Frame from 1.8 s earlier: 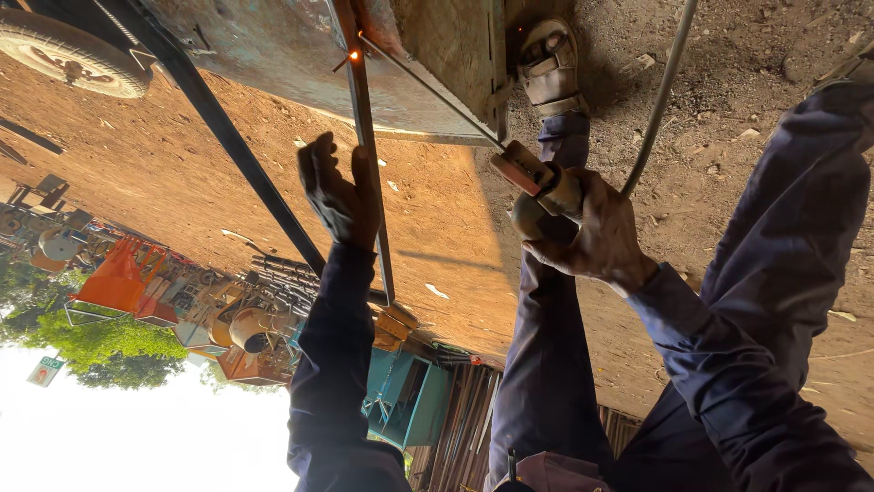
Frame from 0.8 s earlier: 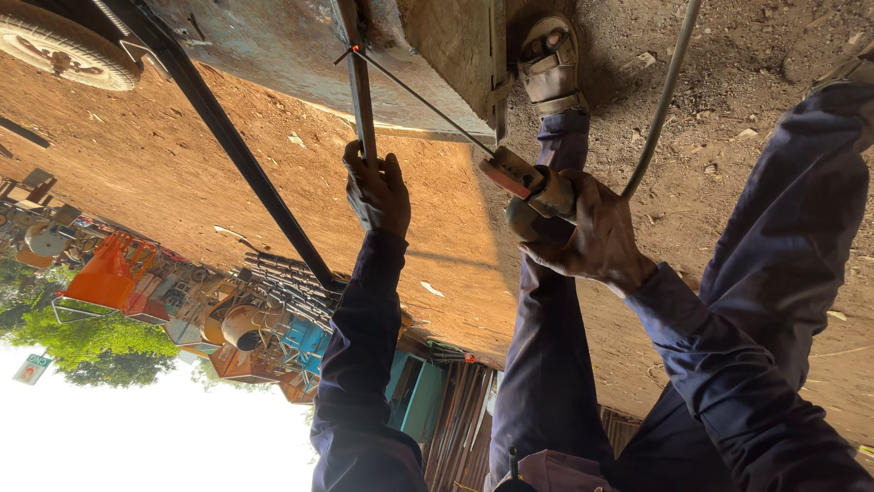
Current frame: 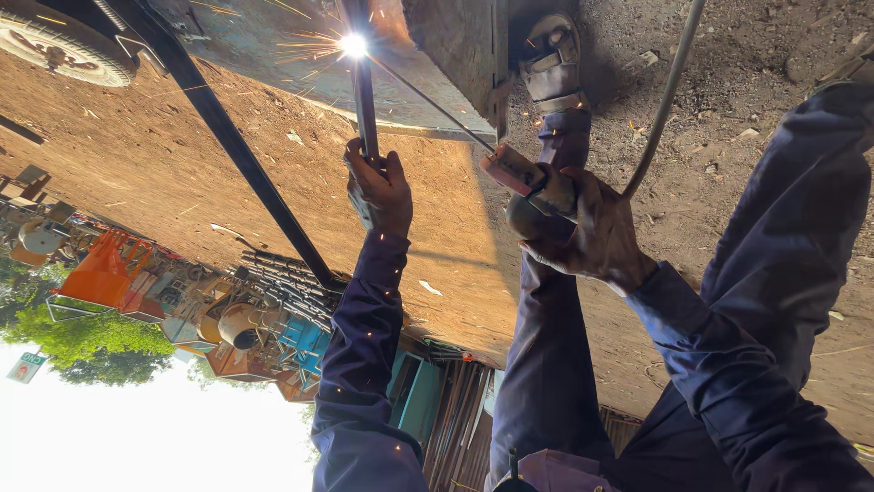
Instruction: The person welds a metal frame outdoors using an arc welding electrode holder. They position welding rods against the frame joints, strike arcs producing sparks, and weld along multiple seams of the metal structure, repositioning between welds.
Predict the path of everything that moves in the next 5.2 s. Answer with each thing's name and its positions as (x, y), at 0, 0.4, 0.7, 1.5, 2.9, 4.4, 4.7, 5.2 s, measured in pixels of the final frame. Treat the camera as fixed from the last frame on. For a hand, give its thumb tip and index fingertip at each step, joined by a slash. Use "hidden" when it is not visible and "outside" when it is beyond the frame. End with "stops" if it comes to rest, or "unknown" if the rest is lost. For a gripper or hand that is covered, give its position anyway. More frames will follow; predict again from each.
electrode holder with welding rod: (538, 184) (540, 184) (562, 177) (544, 183) (559, 180) (548, 176) stops
left hand: (393, 153)/(365, 139) (394, 151)/(363, 137) (395, 152)/(357, 135) (388, 154)/(343, 140) (392, 158)/(349, 144) (398, 156)/(352, 142) stops

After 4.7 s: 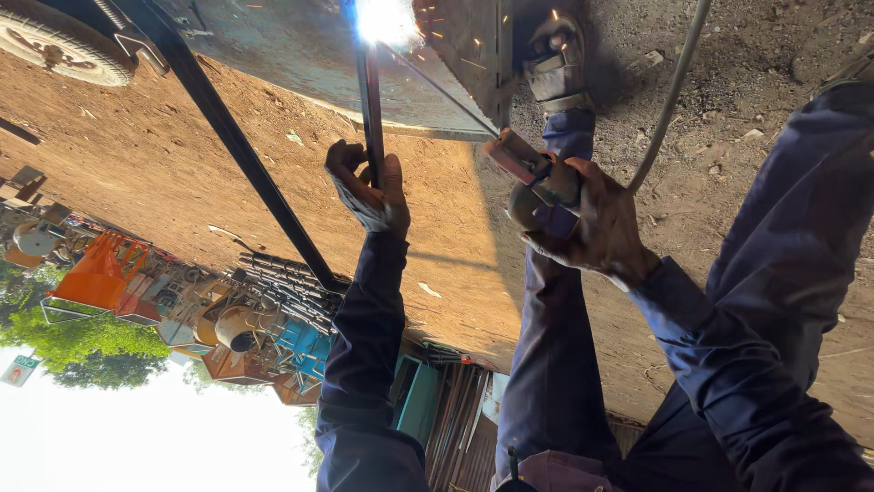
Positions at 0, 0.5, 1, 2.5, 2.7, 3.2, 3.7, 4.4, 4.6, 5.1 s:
electrode holder with welding rod: (542, 174) (542, 176) (561, 172) (547, 180) (547, 180) (589, 174) (700, 112) outside outside (763, 113)
left hand: (393, 156)/(353, 143) (395, 158)/(353, 143) (396, 160)/(350, 143) (403, 163)/(359, 146) (405, 164)/(360, 147) (412, 160)/(369, 146) (398, 150)/(384, 156) (405, 137)/(393, 140) (416, 133)/(404, 136) (424, 145)/(407, 137)
right hand: (522, 232)/(565, 157) (524, 233)/(567, 157) (533, 231)/(583, 158) (531, 241)/(573, 164) (532, 241)/(573, 165) (548, 228)/(603, 160) (627, 181)/(681, 120) outside (828, 130)/outside (649, 194)/(739, 128)

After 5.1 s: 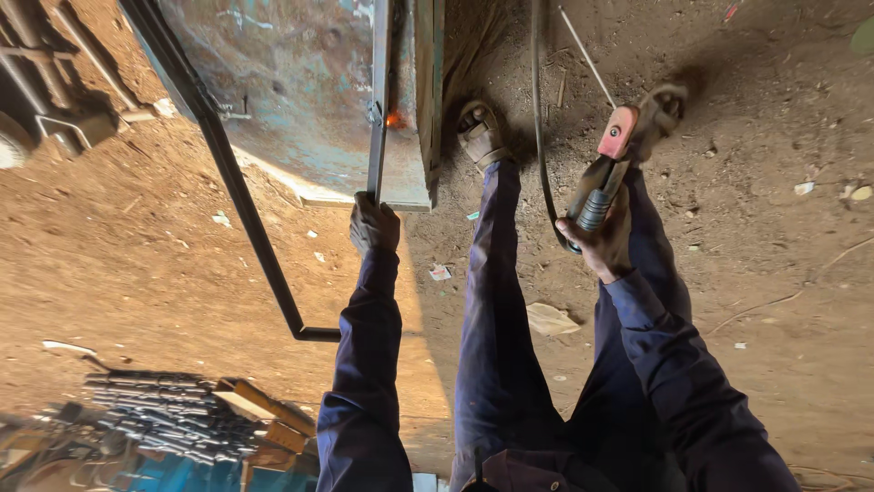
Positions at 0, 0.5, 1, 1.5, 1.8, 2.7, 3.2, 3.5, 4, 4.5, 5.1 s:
electrode holder with welding rod: (605, 174) (630, 170) (558, 122) (483, 110) (458, 106) (454, 104) (457, 98) stops
left hand: (386, 209)/(371, 204) (442, 221)/(419, 196) (502, 254)/(488, 230) (487, 242)/(469, 217) (481, 252)/(465, 232) (483, 257)/(469, 232) (481, 257)/(468, 232) (481, 259)/(469, 235) (483, 253)/(469, 234) (484, 253)/(470, 228) (485, 255)/(471, 226)
right hand: (559, 221)/(595, 183) (585, 227)/(628, 180) (527, 193)/(587, 106) (453, 180)/(515, 96) (434, 179)/(491, 97) (429, 173)/(484, 92) (430, 171)/(488, 87) stops

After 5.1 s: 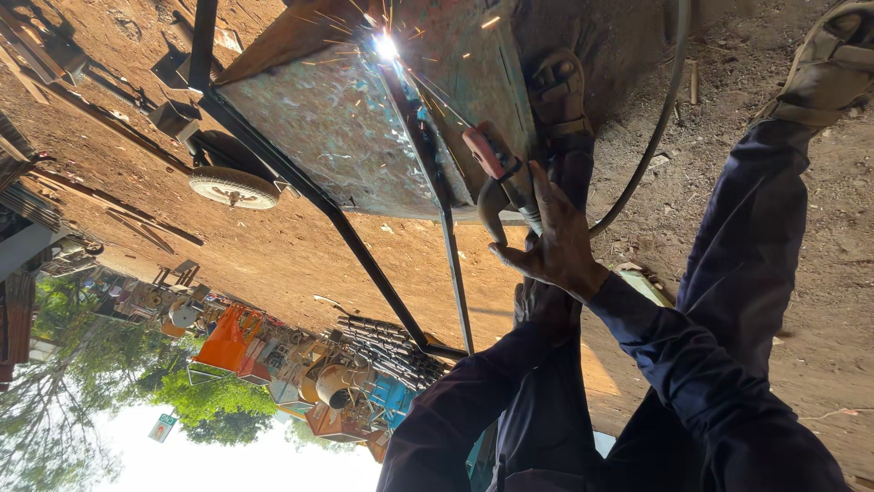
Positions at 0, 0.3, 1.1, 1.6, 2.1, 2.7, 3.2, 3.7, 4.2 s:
electrode holder with welding rod: (509, 175) (507, 174) (521, 167) (515, 172) (513, 169) (527, 169) outside outside outside
left hand: (583, 299)/(570, 265) (582, 297)/(569, 264) (575, 291)/(564, 265) (575, 292)/(569, 269) (580, 294)/(570, 262) (579, 288)/(566, 259) (589, 277)/(579, 255) (666, 305)/(665, 282) outside/(796, 462)
right hand: (491, 247)/(535, 163) (491, 247)/(536, 161) (500, 241)/(548, 154) (497, 244)/(540, 161) (499, 243)/(542, 159) (514, 244)/(557, 158) outside outside outside

